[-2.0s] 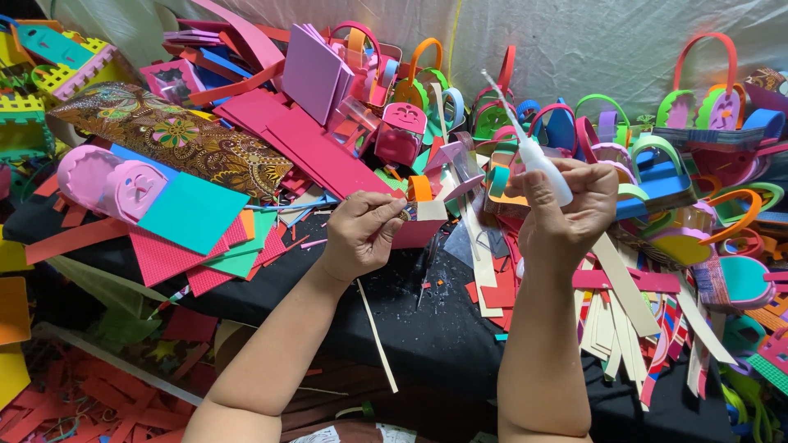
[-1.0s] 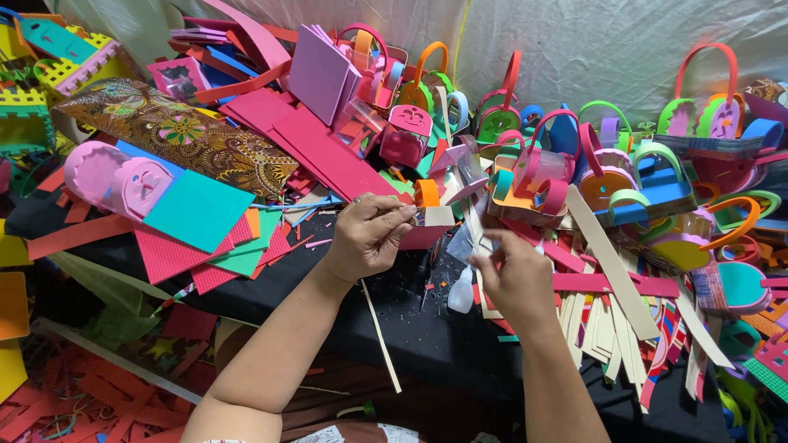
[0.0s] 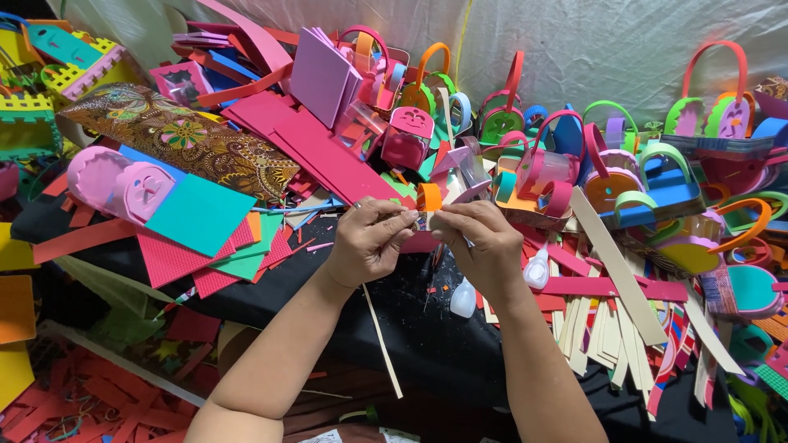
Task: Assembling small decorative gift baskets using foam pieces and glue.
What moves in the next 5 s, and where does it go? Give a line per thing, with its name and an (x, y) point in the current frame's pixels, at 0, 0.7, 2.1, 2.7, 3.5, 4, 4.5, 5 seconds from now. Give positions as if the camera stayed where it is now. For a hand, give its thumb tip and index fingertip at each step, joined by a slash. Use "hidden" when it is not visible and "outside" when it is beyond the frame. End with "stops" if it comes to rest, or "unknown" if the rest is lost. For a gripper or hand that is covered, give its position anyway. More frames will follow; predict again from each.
left hand: (410, 230)/(417, 214) (412, 234)/(423, 217) (412, 235)/(420, 229) (413, 236)/(418, 233) (416, 244)/(421, 216) (393, 239)/(407, 215) (393, 234)/(413, 224) (388, 235)/(377, 188)
right hand: (433, 226)/(436, 211) (434, 225)/(435, 211) (436, 228)/(433, 224) (435, 228)/(429, 225) (431, 234)/(431, 229) (434, 234)/(442, 216) (433, 235)/(421, 228) (434, 232)/(442, 208)

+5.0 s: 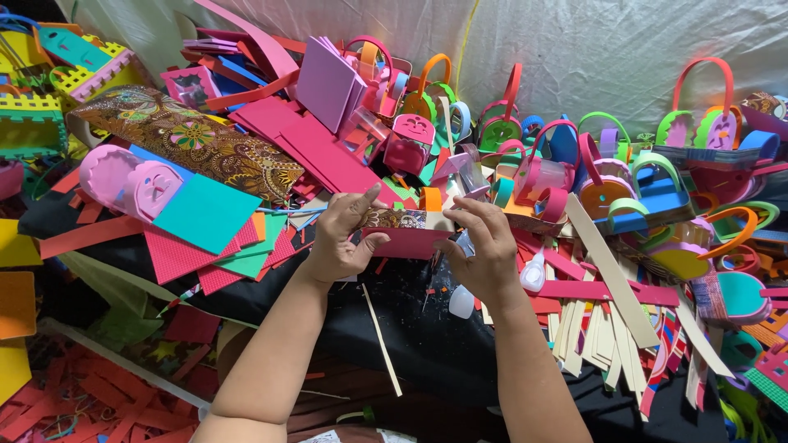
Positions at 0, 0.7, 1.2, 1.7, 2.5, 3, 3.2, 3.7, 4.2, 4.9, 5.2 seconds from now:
pink foam basket with patterned trim: (406, 230) (402, 225) (377, 235) (372, 232) (383, 238) stops
white glue bottle with long nozzle: (462, 300) (462, 300) (462, 300) (462, 300) (523, 226) (492, 214) (476, 216) (450, 226) (442, 231) (439, 235) (437, 237)
left hand: (390, 236)/(381, 190) (390, 272)/(380, 199) (360, 269)/(316, 215) (357, 254)/(345, 229) (373, 254)/(357, 222) stops
right hand: (435, 234)/(444, 210) (442, 238)/(453, 212) (420, 242)/(427, 218) (467, 255)/(463, 246) (501, 226)/(506, 220) (490, 215)/(485, 196) (473, 213)/(473, 200) (448, 231)/(453, 210) (440, 238)/(444, 215) (436, 238)/(440, 218) (434, 242)/(435, 221)

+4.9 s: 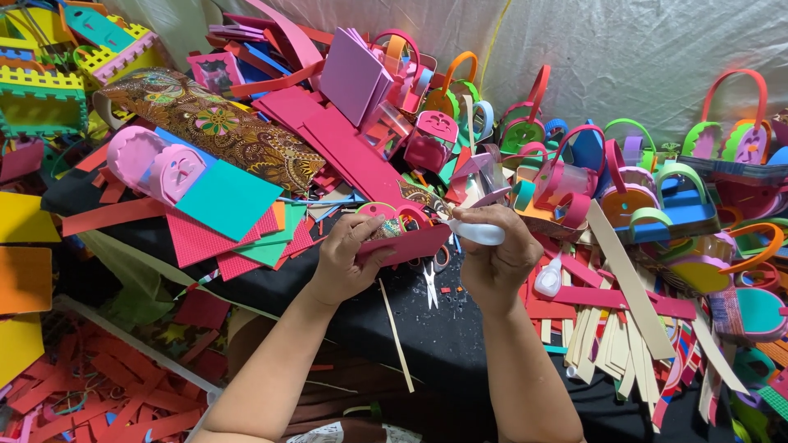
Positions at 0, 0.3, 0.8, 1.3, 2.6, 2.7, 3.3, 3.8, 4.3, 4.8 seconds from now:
white glue bottle with long nozzle: (478, 233) (476, 234) (474, 236) (473, 237) (488, 247) (490, 247) (497, 245) (496, 244) (500, 245) (539, 250)
right hand: (464, 236)/(469, 216) (463, 240)/(464, 219) (459, 242)/(461, 219) (457, 245)/(460, 221) (471, 257)/(474, 230) (472, 257)/(478, 230) (480, 251)/(487, 228) (477, 253)/(484, 228) (480, 253)/(490, 226) (531, 257)/(529, 233)

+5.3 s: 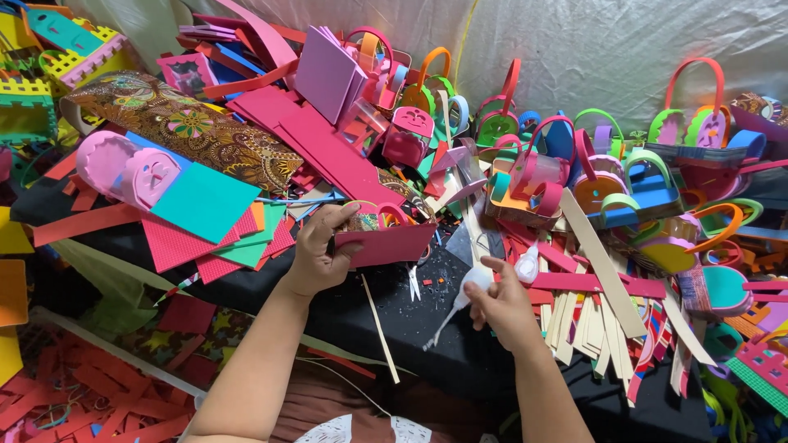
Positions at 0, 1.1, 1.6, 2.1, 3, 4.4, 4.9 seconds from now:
white glue bottle with long nozzle: (473, 285) (450, 280) stops
left hand: (363, 242)/(358, 205) (359, 229)/(361, 201) (361, 231)/(360, 191) (363, 229)/(359, 185) (362, 226)/(381, 212) (363, 226)/(383, 223) (366, 226)/(385, 222)
right hand: (468, 283)/(486, 264) (423, 224)/(423, 223) (418, 227)/(422, 224) (419, 230)/(424, 224) (418, 233)/(417, 222) (408, 252)/(410, 226) (405, 249)/(406, 224)

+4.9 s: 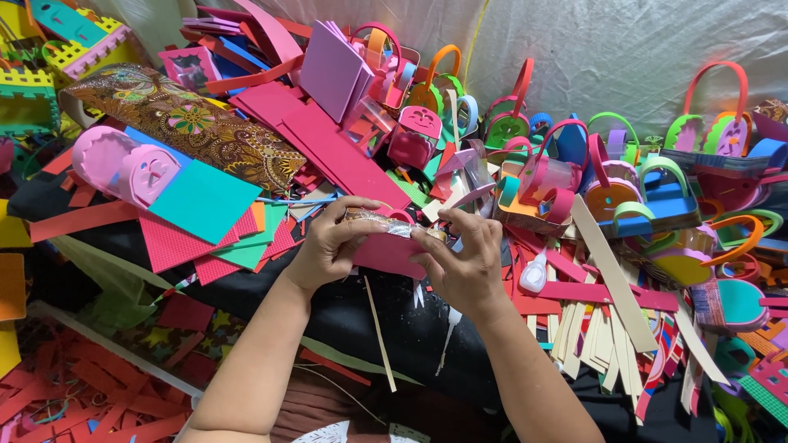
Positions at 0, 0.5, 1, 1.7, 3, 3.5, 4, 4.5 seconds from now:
pink foam basket with patterned trim: (388, 242) (388, 243) (388, 244) (391, 229) (398, 237) (391, 248) (388, 263) (395, 261)
white glue bottle with long nozzle: (454, 315) (454, 315) (454, 315) (460, 308) hidden hidden (489, 267) (489, 267)
left hand: (369, 231)/(389, 228) (368, 233)/(389, 229) (368, 232)/(390, 230) (369, 238)/(365, 210) (403, 267)/(395, 249) (417, 243)/(414, 233) (428, 239)/(435, 233) (431, 234)/(446, 230)
right hand: (409, 256)/(410, 231) (406, 250)/(416, 232) (394, 259)/(413, 229) (465, 320)/(451, 306) (427, 263)/(439, 205) (448, 241)/(469, 213) (429, 275)/(422, 268) (423, 298)/(423, 280)

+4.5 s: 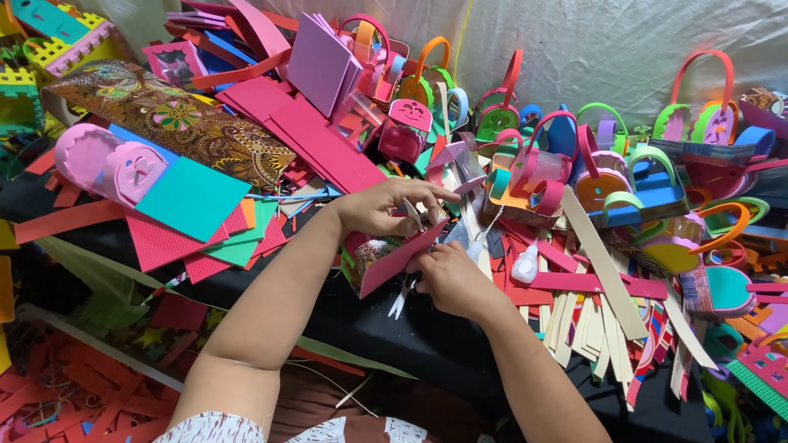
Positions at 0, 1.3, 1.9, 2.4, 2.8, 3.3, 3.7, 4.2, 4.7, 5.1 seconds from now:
pink foam basket with patterned trim: (385, 255) (365, 238) stops
small scissors with red handles: (404, 293) (416, 283) (431, 215) (423, 211) stops
left hand: (421, 227)/(437, 222) (397, 185)/(397, 187) (402, 192)/(404, 196) (404, 188)/(402, 196) (403, 190)/(395, 201) (394, 189)/(393, 206) (396, 187)/(393, 203) (396, 186)/(392, 202) (396, 187)/(399, 191) (397, 190)/(397, 182)
right hand: (415, 292)/(416, 274) (433, 295)/(422, 276) (448, 241)/(446, 215) (444, 236)/(437, 213) (445, 233)/(439, 214) (441, 236)/(434, 215) stops

